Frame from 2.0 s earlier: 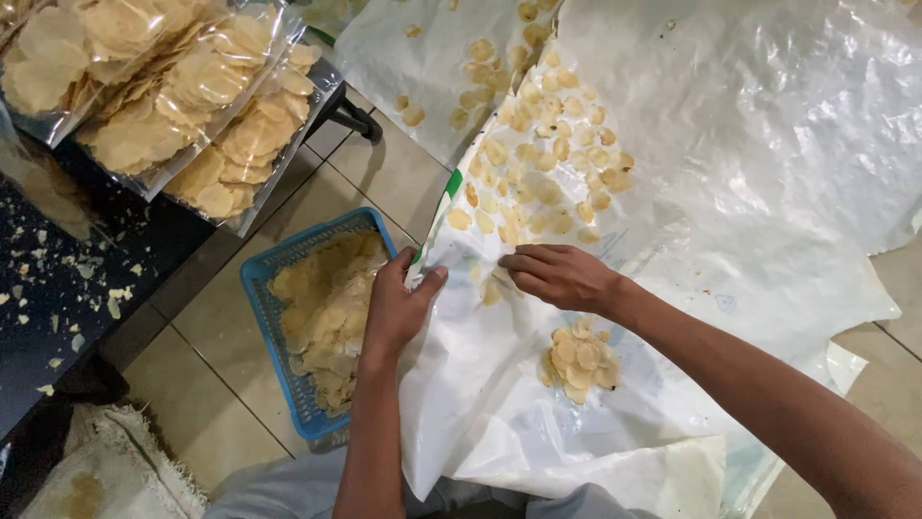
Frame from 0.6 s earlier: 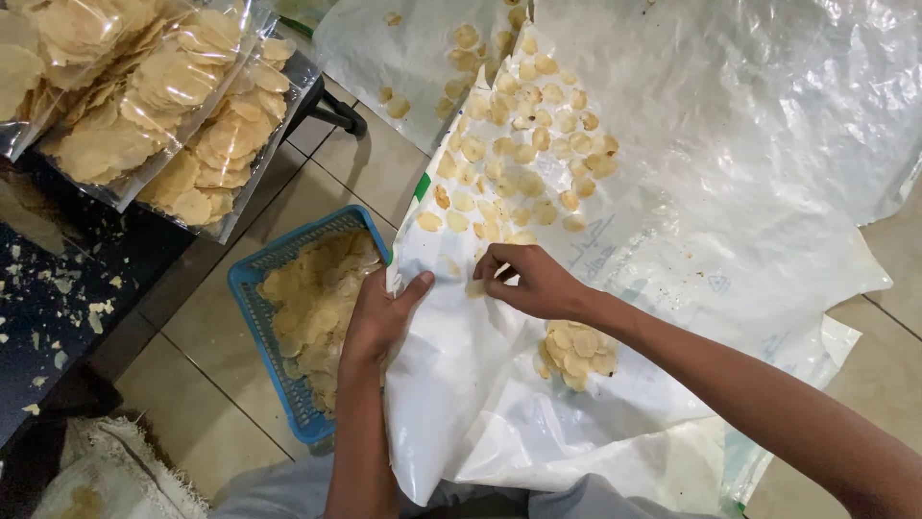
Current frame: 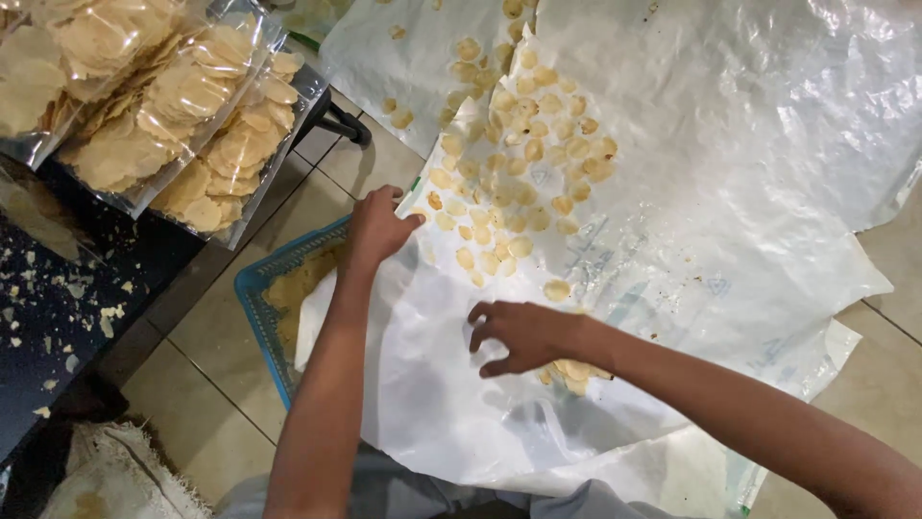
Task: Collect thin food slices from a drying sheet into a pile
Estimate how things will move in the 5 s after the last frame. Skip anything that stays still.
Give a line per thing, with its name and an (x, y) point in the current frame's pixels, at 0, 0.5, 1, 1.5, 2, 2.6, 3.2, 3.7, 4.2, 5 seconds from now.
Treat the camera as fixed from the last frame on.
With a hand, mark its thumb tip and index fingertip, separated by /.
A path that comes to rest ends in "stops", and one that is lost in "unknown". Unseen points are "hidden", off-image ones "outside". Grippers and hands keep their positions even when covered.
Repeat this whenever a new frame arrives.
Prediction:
large white plastic drying sheet: (619, 245) (638, 243) (636, 243) (627, 241) (621, 250) (611, 250) (608, 250) stops
pale yellow oval food slice: (459, 226) (475, 227) (494, 300) hidden hidden hidden hidden hidden hidden hidden
small pale food slice: hidden hidden hidden hidden (451, 269) (449, 284) (453, 291) (447, 282) (459, 299) hidden
left hand: (422, 219)/(401, 198) (453, 211)/(457, 210) (440, 220)/(437, 237) (397, 211)/(386, 218) (406, 259)/(370, 240) (420, 280)/(412, 286) (407, 278)/(406, 304) (414, 274)/(415, 275) (401, 278)/(406, 276) (408, 278)/(411, 271)
right hand: (483, 375)/(479, 353) (486, 258)/(492, 247) (470, 319)/(470, 306) (518, 222)/(522, 215) (473, 307)/(462, 270) (455, 302)/(446, 277) (433, 302)/(435, 298) (455, 297)/(442, 273) (471, 308)/(473, 304) (442, 258)/(436, 257)

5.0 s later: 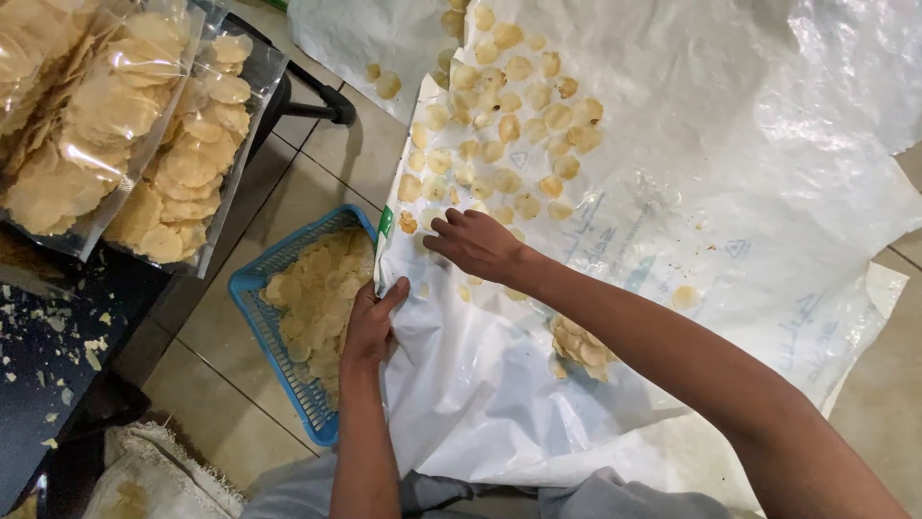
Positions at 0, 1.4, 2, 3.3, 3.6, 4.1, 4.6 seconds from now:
pale yellow food slice: (560, 211) (560, 211) (560, 211) (560, 211) (560, 211) (529, 181) hidden
right hand: (446, 244)/(440, 244) (466, 256)/(475, 234) (462, 236)/(470, 236) (467, 222)/(473, 216) (494, 196)/(501, 187) (559, 167)/(549, 175) (502, 217)/(503, 206)

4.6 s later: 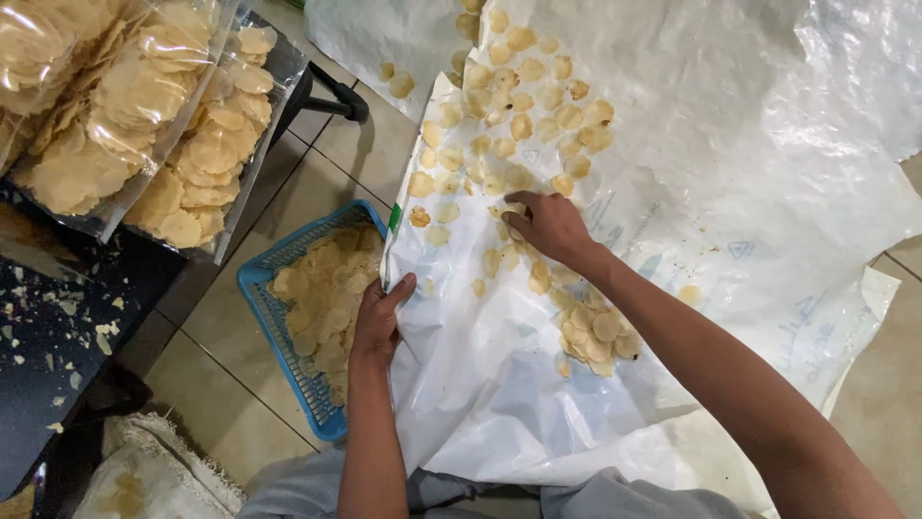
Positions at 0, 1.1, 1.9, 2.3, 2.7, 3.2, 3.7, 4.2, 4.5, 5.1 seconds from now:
right hand: (509, 216)/(510, 206) (452, 229)/(455, 219) (451, 213)/(459, 211) (482, 192)/(490, 204) (447, 236)/(453, 239) (450, 236)/(450, 236) (451, 246)/(451, 244) (435, 225)/(436, 228) (487, 233)/(489, 243) (436, 294)/(438, 281)

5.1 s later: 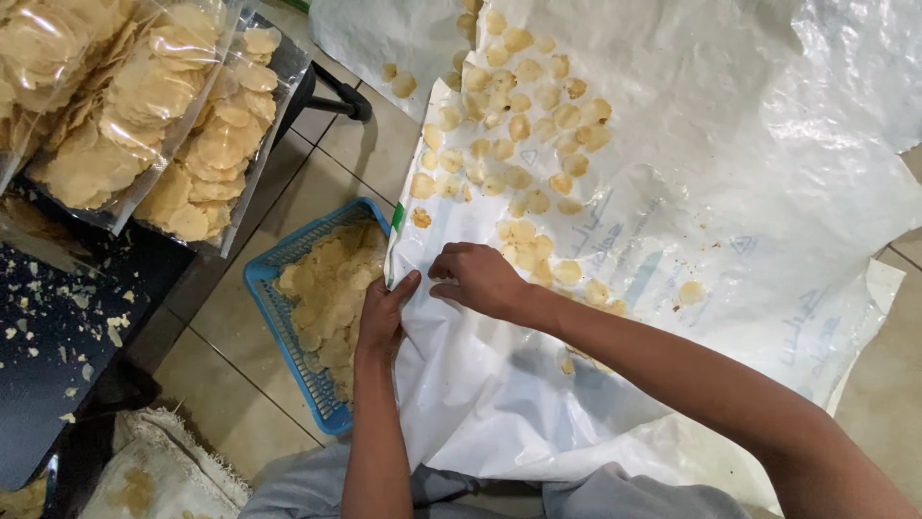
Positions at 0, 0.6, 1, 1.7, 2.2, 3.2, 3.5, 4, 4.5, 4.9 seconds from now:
large white plastic drying sheet: (637, 234) (636, 234) (637, 235) (636, 235) (636, 232) (630, 229) (621, 231) (616, 220) stops
browned round food slice: (421, 218) (421, 218) (423, 220) hidden hidden (595, 241) stops
left hand: (423, 269)/(424, 268) (422, 268)/(423, 265) (426, 274)/(426, 269) (426, 275)/(426, 269) (426, 277)/(425, 270) (417, 263)/(378, 241) (415, 268)/(382, 250) (414, 274)/(387, 260) stops
right hand: (438, 290)/(440, 278) (450, 268)/(446, 260) (420, 238)/(420, 215) (430, 226)/(437, 225) (469, 203)/(480, 196) (516, 273)/(522, 263) (521, 261)/(514, 228) (524, 268)/(513, 238) (494, 244)/(501, 228) (506, 258)/(507, 244)

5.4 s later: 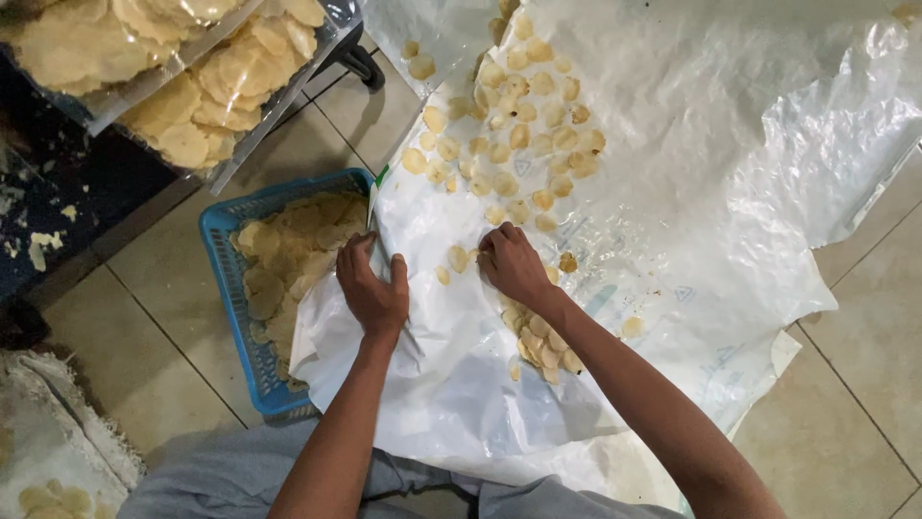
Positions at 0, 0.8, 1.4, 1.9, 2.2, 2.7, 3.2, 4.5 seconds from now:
right hand: (484, 259)/(487, 250) (462, 273)/(453, 245) (456, 276)/(455, 256) (454, 276)/(452, 250) (456, 260)/(458, 253) (466, 265)/(465, 263) (438, 288)/(442, 273) (530, 238)/(550, 232)

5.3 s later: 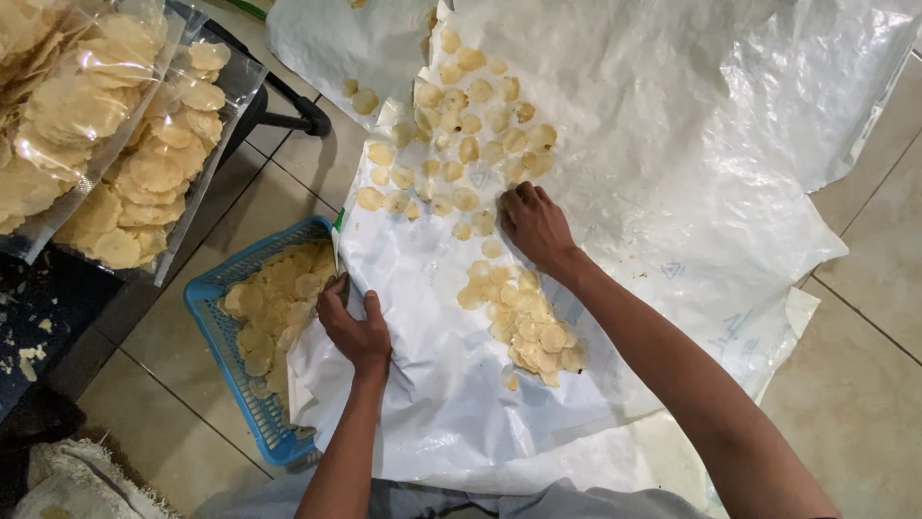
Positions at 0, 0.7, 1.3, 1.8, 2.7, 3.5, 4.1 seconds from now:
large white plastic drying sheet: (585, 248) (585, 249) (585, 247) (587, 244) (609, 182) (601, 191) (599, 195)
right hand: (506, 216)/(509, 205) (482, 236)/(492, 214) (481, 235)/(480, 221) (466, 211)/(477, 195) (430, 230)/(443, 190) (445, 225)/(443, 223) (448, 238)/(454, 233)

